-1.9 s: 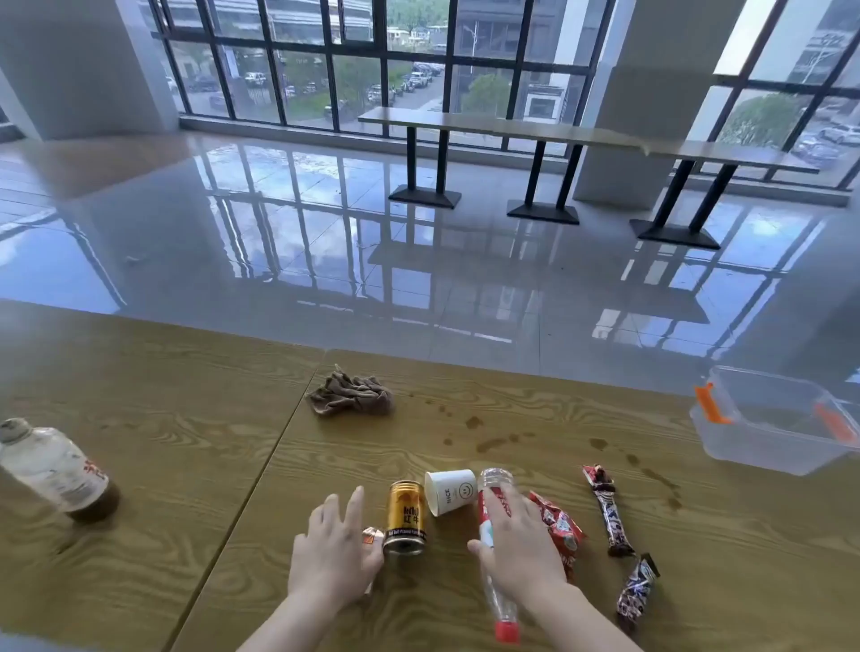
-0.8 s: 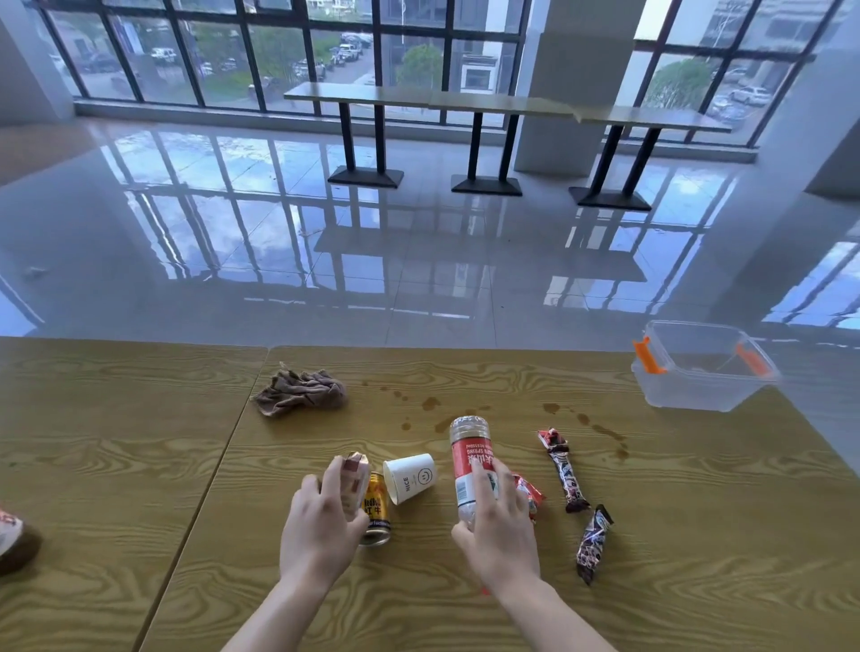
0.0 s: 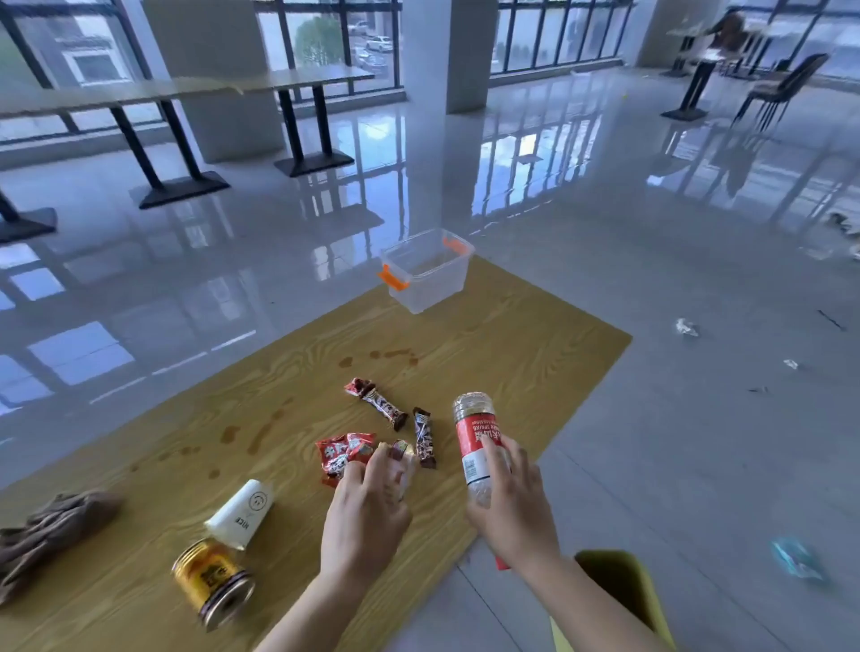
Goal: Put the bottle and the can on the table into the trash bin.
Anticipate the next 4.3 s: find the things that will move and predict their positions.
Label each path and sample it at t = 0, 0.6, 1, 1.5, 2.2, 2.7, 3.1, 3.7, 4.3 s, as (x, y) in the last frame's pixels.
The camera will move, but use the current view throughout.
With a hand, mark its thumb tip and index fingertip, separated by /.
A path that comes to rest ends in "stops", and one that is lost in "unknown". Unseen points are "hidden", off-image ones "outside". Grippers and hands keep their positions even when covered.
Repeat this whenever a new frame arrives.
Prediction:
clear plastic bottle with red label: (481, 464) (663, 521) (671, 587) (626, 628) (599, 619) stops
small white and orange carton: (399, 470) (639, 507) (658, 549) (616, 592) hidden hidden hidden hidden hidden
left hand: (404, 505)/(385, 442) (638, 534)/(630, 479) (658, 569)/(650, 527) (619, 605)/(610, 581) (601, 619)/(603, 607) (608, 606)/(607, 587) (635, 570)/(627, 548) (607, 498)/(593, 453) (362, 538)/(330, 501)
right hand: (470, 498)/(488, 436) (674, 546)/(695, 495) (683, 600)/(701, 557) (633, 623)/(649, 594) (626, 634)/(633, 616) (621, 614)/(631, 597) (649, 580)/(654, 558) (635, 487)/(638, 449) (427, 473)/(418, 438)

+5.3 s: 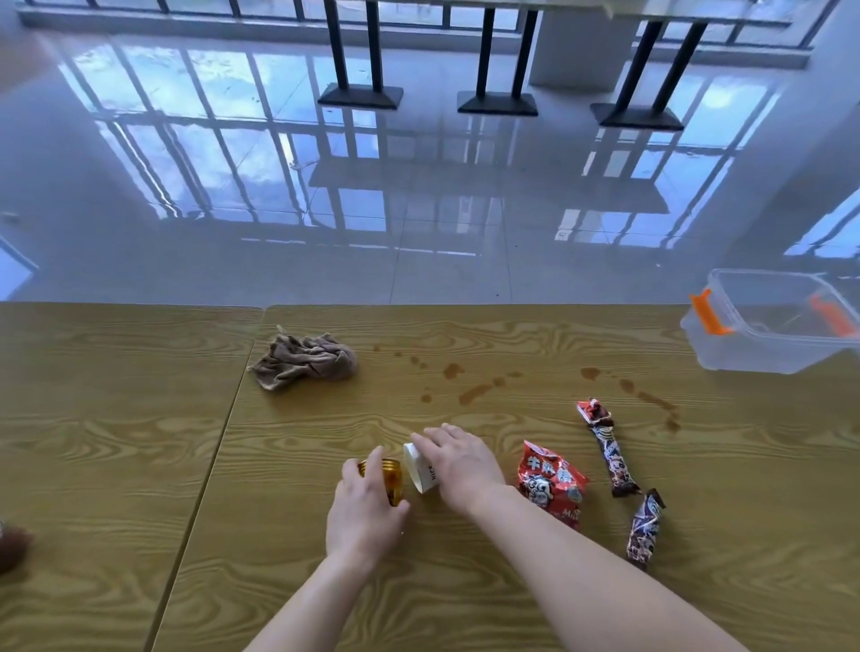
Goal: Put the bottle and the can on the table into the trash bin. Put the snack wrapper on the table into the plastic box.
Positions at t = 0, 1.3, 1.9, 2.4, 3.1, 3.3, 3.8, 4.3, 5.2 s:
gold drink can: (386, 481) (707, 597) outside outside outside outside outside outside hidden
white paper cup: (422, 465) outside outside outside outside outside outside outside hidden
left hand: (405, 500)/(376, 446) outside/(782, 579) outside outside outside outside outside outside (779, 576)/(769, 488)
right hand: (446, 472)/(413, 427) outside outside outside outside outside outside outside outside

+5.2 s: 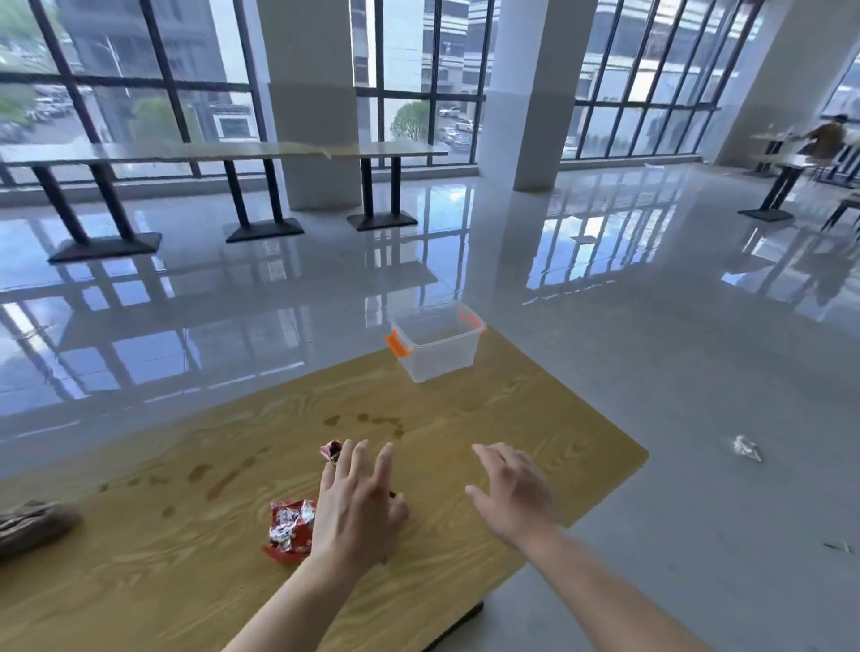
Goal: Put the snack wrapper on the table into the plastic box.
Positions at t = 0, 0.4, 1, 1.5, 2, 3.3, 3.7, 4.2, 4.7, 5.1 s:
clear plastic box with orange latches: (437, 341) (437, 341) (437, 341) (438, 334) (432, 337) (180, 492) (89, 575) (84, 584) (77, 592) (77, 592)
red snack bag: (290, 530) (290, 530) (290, 530) (290, 530) (290, 530) (290, 530) (290, 530) (290, 530) (290, 530) (304, 513)
left hand: (400, 493)/(386, 440) (367, 436)/(359, 391) (405, 365)/(390, 341) (418, 328)/(401, 325) (404, 341)/(395, 327) (107, 544)/(67, 517) outside outside (228, 540)/(208, 498) (328, 512)/(292, 486)
right hand: (466, 481)/(476, 440) (430, 431)/(442, 398) (463, 359)/(473, 341) (474, 322)/(483, 317) (474, 322)/(474, 320) (239, 431)/(230, 419) (165, 488)/(149, 478) (146, 515)/(148, 477) (294, 450)/(290, 429) (341, 473)/(345, 457)

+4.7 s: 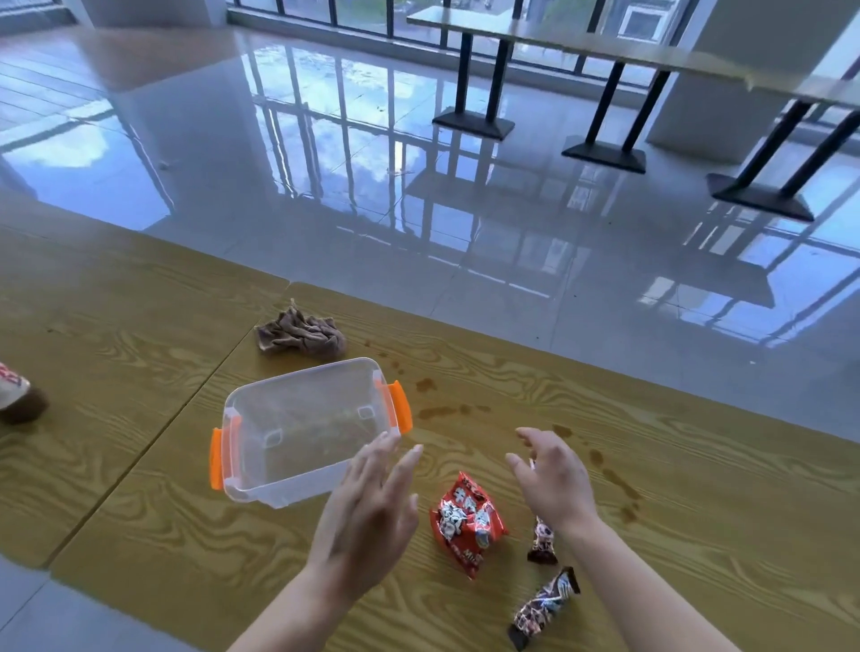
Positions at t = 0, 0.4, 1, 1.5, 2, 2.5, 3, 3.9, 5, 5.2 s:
red snack bag: (468, 522) (476, 512) (470, 507) (474, 466) (386, 406) (296, 405) (307, 408) (304, 440) stops
dark brown snack bar wrapper: (543, 535) (550, 520) (542, 507) (531, 474) (467, 412) (344, 388) (325, 389) hidden (352, 434) (352, 434)
dark brown snack bar wrapper: (543, 608) (543, 608) (543, 608) (543, 608) (543, 608) (543, 608) (543, 608) (543, 608) (558, 588) (533, 574)
left hand: (407, 503)/(415, 451) (500, 546)/(485, 482) (488, 543)/(479, 481) (490, 507)/(480, 441) (405, 447)/(385, 382) (308, 436)/(286, 384) (317, 435)/(300, 386) (387, 445)/(379, 401) (531, 589)/(552, 568) (513, 574)/(537, 556)
right hand: (510, 455)/(519, 426) (537, 510)/(552, 492) (548, 528)/(552, 516) (541, 492)/(541, 485) (482, 429)/(479, 424) (366, 405)/(364, 402) (346, 403)/(350, 404) (427, 413)/(430, 392) (549, 487)/(520, 458) (552, 482)/(523, 462)

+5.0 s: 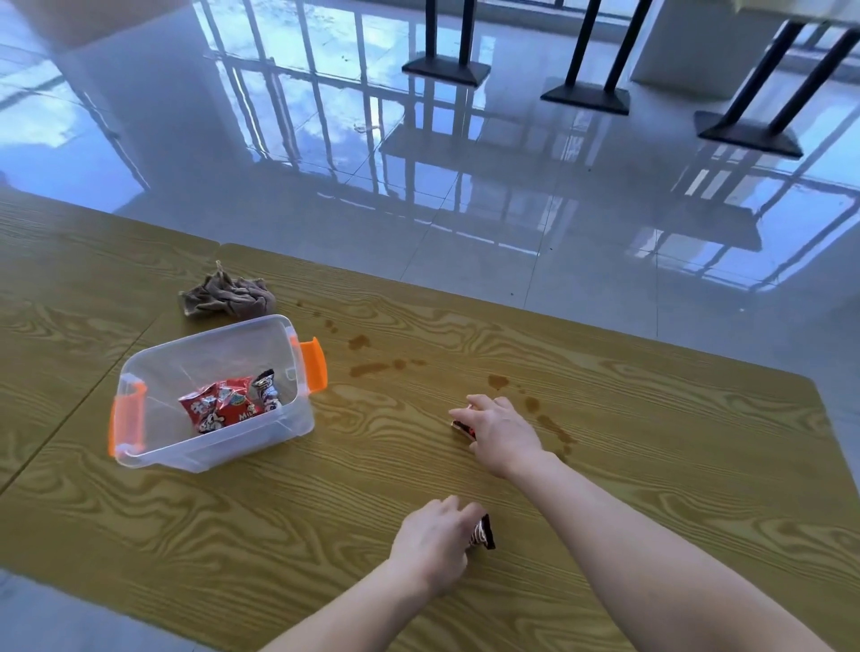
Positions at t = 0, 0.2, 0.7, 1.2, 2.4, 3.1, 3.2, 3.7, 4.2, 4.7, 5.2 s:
clear plastic box with orange latches: (215, 395) (215, 395) (215, 395) (215, 395) (233, 395) (246, 393) (254, 390) (344, 365) (456, 365) (575, 389) (646, 393)
dark brown snack bar wrapper: (480, 532) (455, 521) (389, 451) (315, 395) (226, 422) stops
small red candy wrapper: (464, 429) (466, 430) (444, 412) (376, 361) (252, 367) stops
left hand: (449, 535)/(474, 514) (431, 522)/(459, 504) (371, 462)/(393, 437) (296, 413)/(315, 384) (150, 401)/(117, 359) (129, 411)/(115, 361) (139, 404)/(123, 355) (243, 363)/(235, 314) (376, 338)/(380, 292) (523, 347)/(541, 308) (626, 356)/(638, 321)
right hand: (477, 436)/(450, 409) (481, 431)/(453, 413) (460, 409)/(448, 410) (389, 362)/(373, 352) (280, 350)/(279, 333) (295, 357)/(291, 334) (301, 356)/(298, 336) (398, 339)/(401, 323) (542, 362)/(543, 346) (700, 417)/(702, 399) (794, 397)/(783, 388)

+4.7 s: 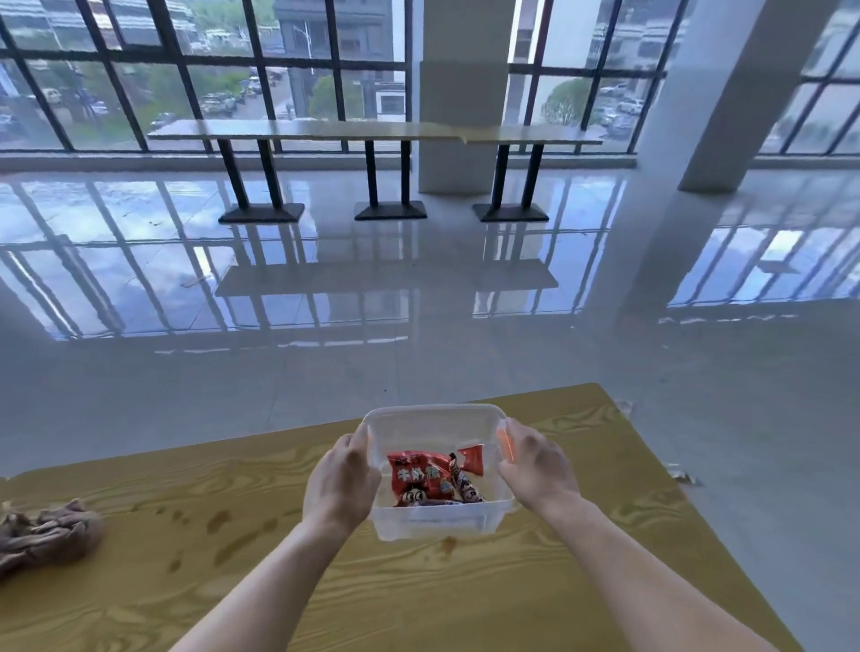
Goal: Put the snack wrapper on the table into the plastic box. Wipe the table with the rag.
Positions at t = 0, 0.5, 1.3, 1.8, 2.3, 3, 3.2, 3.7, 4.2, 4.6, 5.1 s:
clear plastic box with orange latches: (439, 472) (502, 443) (513, 426) (520, 422) stops
brown rag: (47, 536) (47, 536) (47, 536) (47, 536) (47, 536) (47, 536) (47, 536) (47, 536) (29, 553) (152, 621) (282, 593)
left hand: (367, 464)/(372, 423) (457, 430)/(456, 397) (489, 398)/(474, 373) (467, 407)/(444, 372) (341, 466)/(311, 423) (40, 626)/outside outside outside outside outside/(7, 642) (182, 638)/(158, 594)
right hand: (516, 460)/(510, 446) (575, 411)/(567, 407) (579, 397)/(573, 381) (536, 399)/(542, 370) (428, 430)/(434, 389) (164, 538)/(175, 484) (115, 563)/(128, 507) (34, 584)/(40, 538) (31, 564)/(17, 569) outside/(143, 648) (247, 647)/(264, 609)

